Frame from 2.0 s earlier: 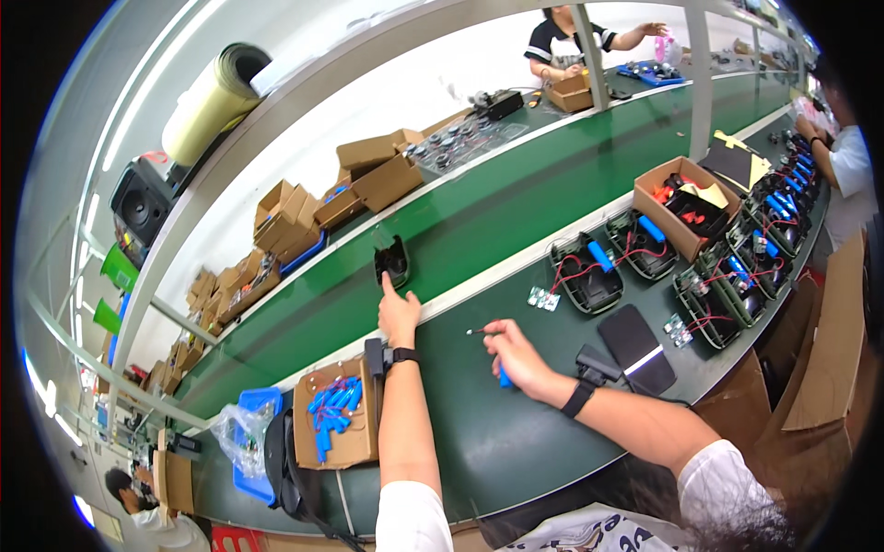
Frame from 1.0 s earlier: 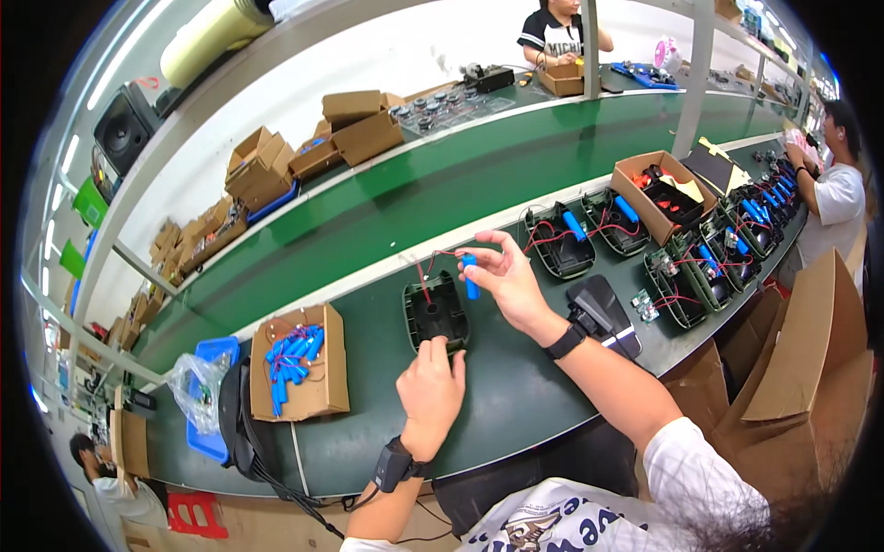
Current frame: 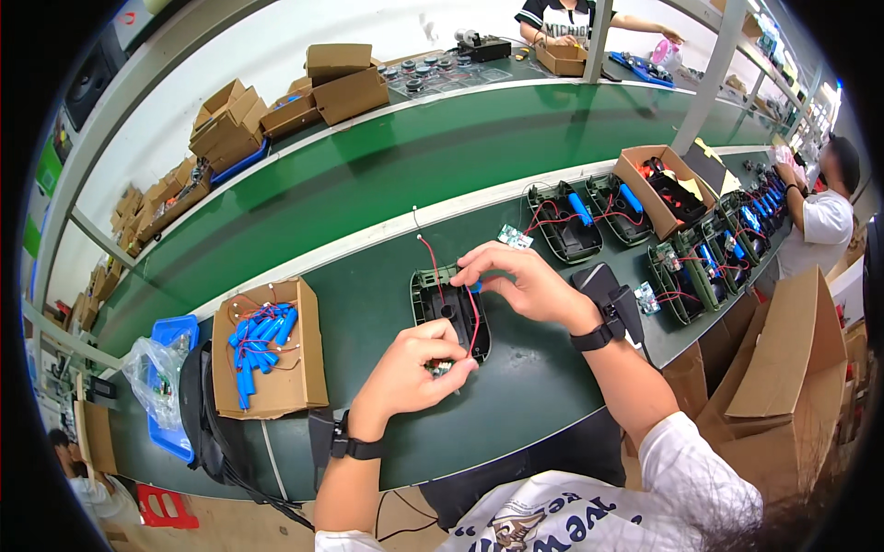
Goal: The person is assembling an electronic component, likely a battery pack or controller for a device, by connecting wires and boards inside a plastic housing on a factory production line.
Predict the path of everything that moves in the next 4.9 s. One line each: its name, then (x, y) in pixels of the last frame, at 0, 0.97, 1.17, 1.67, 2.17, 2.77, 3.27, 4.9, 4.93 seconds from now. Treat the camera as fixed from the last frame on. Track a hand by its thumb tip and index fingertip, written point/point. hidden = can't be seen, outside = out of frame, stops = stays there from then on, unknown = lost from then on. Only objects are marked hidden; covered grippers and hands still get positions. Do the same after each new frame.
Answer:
blue cylindrical battery with lead: (474, 284) (476, 306) (472, 307) (465, 297) stops
small green circuit board: (441, 367) (408, 325) (406, 326) (391, 332) (399, 314) (401, 292) (415, 304) (435, 295) (436, 296)
left hand: (467, 365)/(468, 364) (432, 314)/(420, 318) (430, 316)/(416, 320) (404, 329)/(404, 328) (394, 303)/(402, 299) (405, 300)/(387, 274) (416, 305)/(397, 287) (439, 318)/(419, 301) (440, 318)/(419, 301)
right hand: (488, 287)/(465, 283) (453, 318)/(444, 288) (449, 325)/(438, 290) (442, 310)/(444, 286) (475, 279)/(476, 270) (461, 300)/(441, 286) (456, 299)/(446, 284) (456, 309)/(460, 293) (456, 309)/(460, 294)

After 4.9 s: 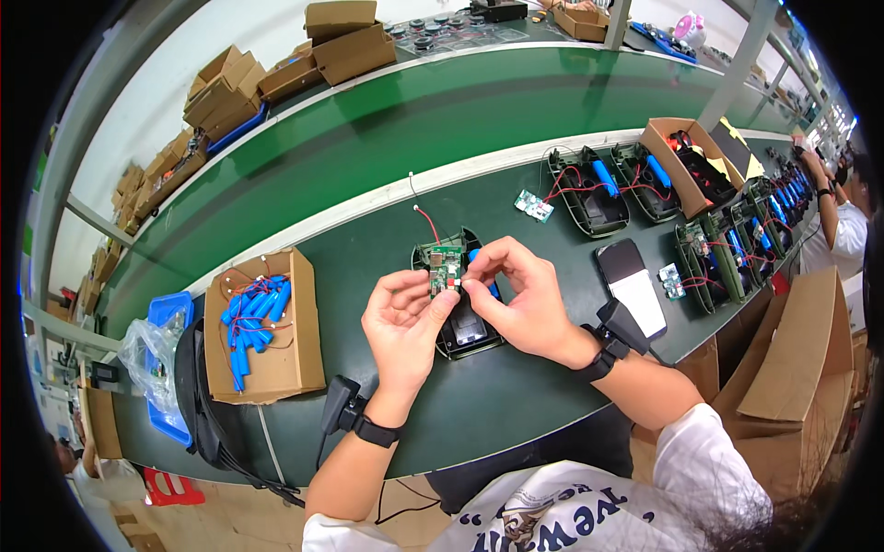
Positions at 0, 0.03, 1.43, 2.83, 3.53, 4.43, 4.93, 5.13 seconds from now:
small green circuit board: (445, 269) (445, 269) (447, 288) (448, 300) (412, 257) stops
left hand: (449, 295)/(426, 275) (449, 295)/(426, 275) (440, 294)/(442, 269) (443, 302)/(446, 281) (394, 270)/(392, 259) (409, 279)/(395, 269) stops
right hand: (468, 285)/(473, 268) (468, 286)/(473, 268) (470, 300)/(462, 288) (472, 306)/(463, 300) (443, 249)/(440, 231) (454, 267)/(444, 264) (454, 289)/(443, 276) (451, 283)/(442, 270)

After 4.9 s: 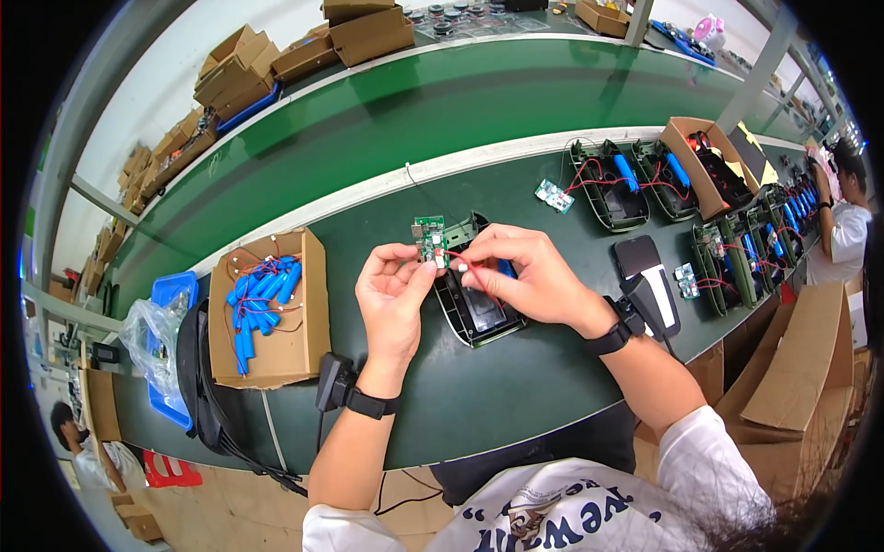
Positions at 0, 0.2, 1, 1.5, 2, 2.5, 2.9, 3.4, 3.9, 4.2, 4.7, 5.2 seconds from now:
small green circuit board: (431, 240) (430, 239) (448, 246) (453, 248) (462, 259) (452, 259) (454, 269) (453, 277) (453, 278) (453, 280) (453, 281) (420, 244)
left hand: (431, 265)/(415, 248) (430, 262)/(414, 248) (438, 269)/(427, 257) (446, 275)/(435, 260) (448, 279)/(445, 265) (443, 272)/(447, 246) (444, 270)/(441, 257) (446, 275)/(448, 265) (445, 274)/(447, 263) (446, 277)/(448, 266) (446, 274)/(448, 261) (399, 254)/(410, 240)
right hand: (473, 275)/(462, 262) (471, 269)/(461, 256) (470, 279)/(463, 275) (472, 277)/(467, 277) (471, 286)/(469, 285) (474, 282)/(467, 268) (473, 285)/(468, 273) (470, 288)/(464, 277) (470, 289)/(465, 276) (472, 287)/(466, 277) (468, 287)/(466, 278) (483, 232)/(478, 215)

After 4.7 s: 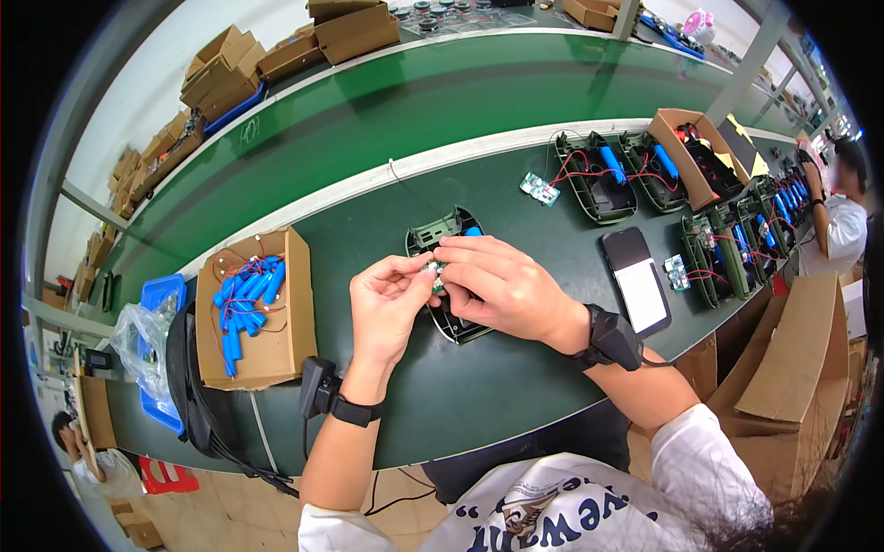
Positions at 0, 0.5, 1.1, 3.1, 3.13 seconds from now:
small green circuit board: (437, 276) (393, 243) (383, 249) (431, 250) (432, 251)
left hand: (429, 270)/(432, 257) (383, 250)/(393, 235) (413, 250)/(410, 250) (428, 267)/(414, 259) (428, 267)/(415, 260)
right hand: (452, 282)/(449, 273) (466, 225)/(461, 209) (421, 185)/(406, 180) (450, 265)/(455, 263) (449, 266)/(455, 264)

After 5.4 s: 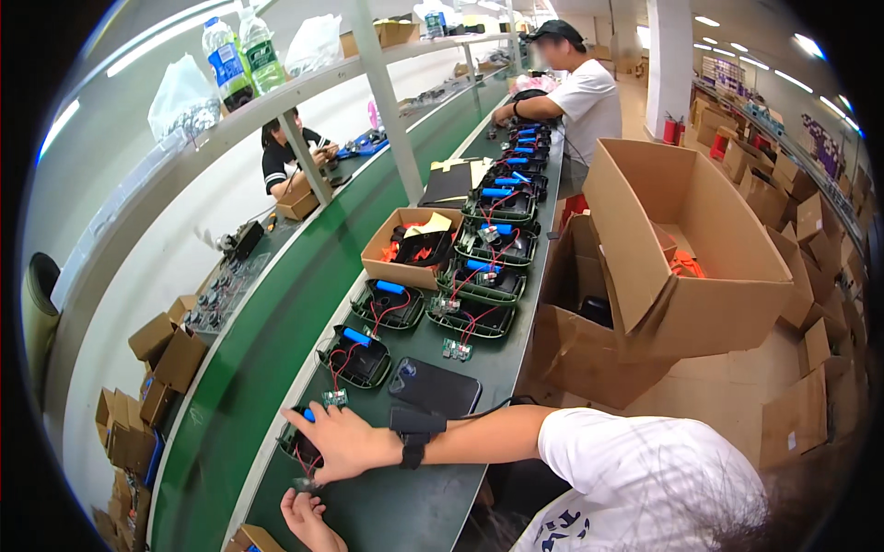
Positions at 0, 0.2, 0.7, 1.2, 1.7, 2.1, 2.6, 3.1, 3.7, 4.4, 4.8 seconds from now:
dark green plastic housing: (307, 442) (311, 370) (342, 344) (328, 356) (345, 350) stops
blue cylindrical battery with lead: (311, 415) (317, 345) (346, 316) (332, 329) (347, 324) stops
small green circuit board: (304, 486) (318, 412) (332, 383) (330, 392) stops
left hand: (296, 495)/(295, 490) (293, 498)/(302, 496) (304, 495)/(307, 494) (307, 528)/(306, 525) (319, 508)/(318, 506) (313, 513)/(311, 508) (313, 514)/(312, 510) unknown
right hand: (327, 471)/(286, 402) (315, 407)/(294, 335) (337, 370)/(330, 306) (323, 395)/(301, 330) (311, 480)/(302, 466) (331, 504)/(326, 499) (339, 510)/(336, 506) (337, 511)/(335, 502) (331, 514)/(329, 504) (336, 516)/(332, 505) (339, 517)/(333, 506)

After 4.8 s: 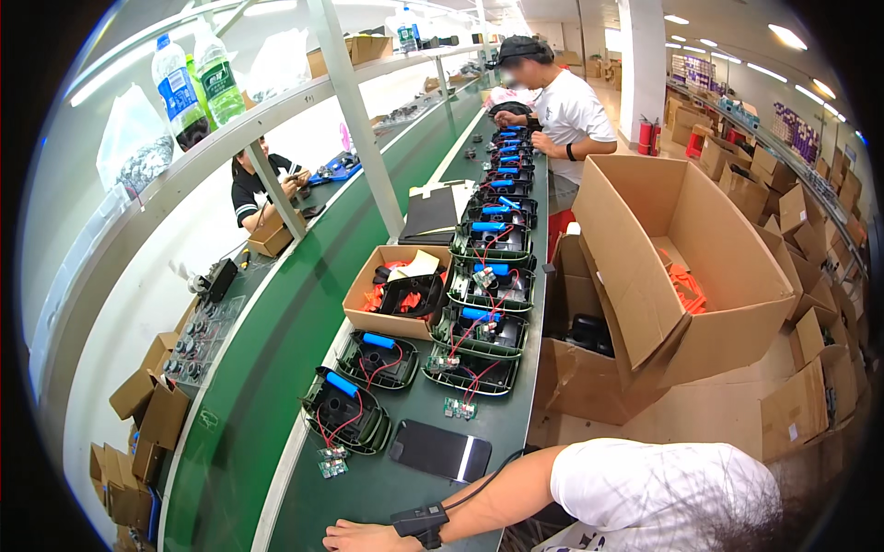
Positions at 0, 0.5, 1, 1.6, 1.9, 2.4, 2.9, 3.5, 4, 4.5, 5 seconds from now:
dark green plastic housing: (343, 410) (343, 410) (343, 410) (344, 423) (421, 433) (547, 406) (553, 405) (561, 417) (558, 411) (552, 409) (513, 433)
blue cylindrical battery with lead: (341, 384) (341, 384) (341, 384) (353, 404) (418, 412) (571, 408) (569, 397) (571, 406) (568, 402) (565, 400) (529, 423)
small green circuit board: (333, 457) (333, 457) (333, 457) (332, 465) (371, 425) (576, 374) (573, 354) (583, 363) (581, 357) (566, 358) (473, 419)
right hand: outside outside (322, 448)/(316, 408) (344, 448)/(338, 372) (401, 454)/(395, 381) (543, 414)/(541, 374) (548, 405)/(556, 371) (551, 410)/(561, 373) (550, 405)/(557, 376) (546, 406)/(553, 374) (507, 466)/(515, 406)

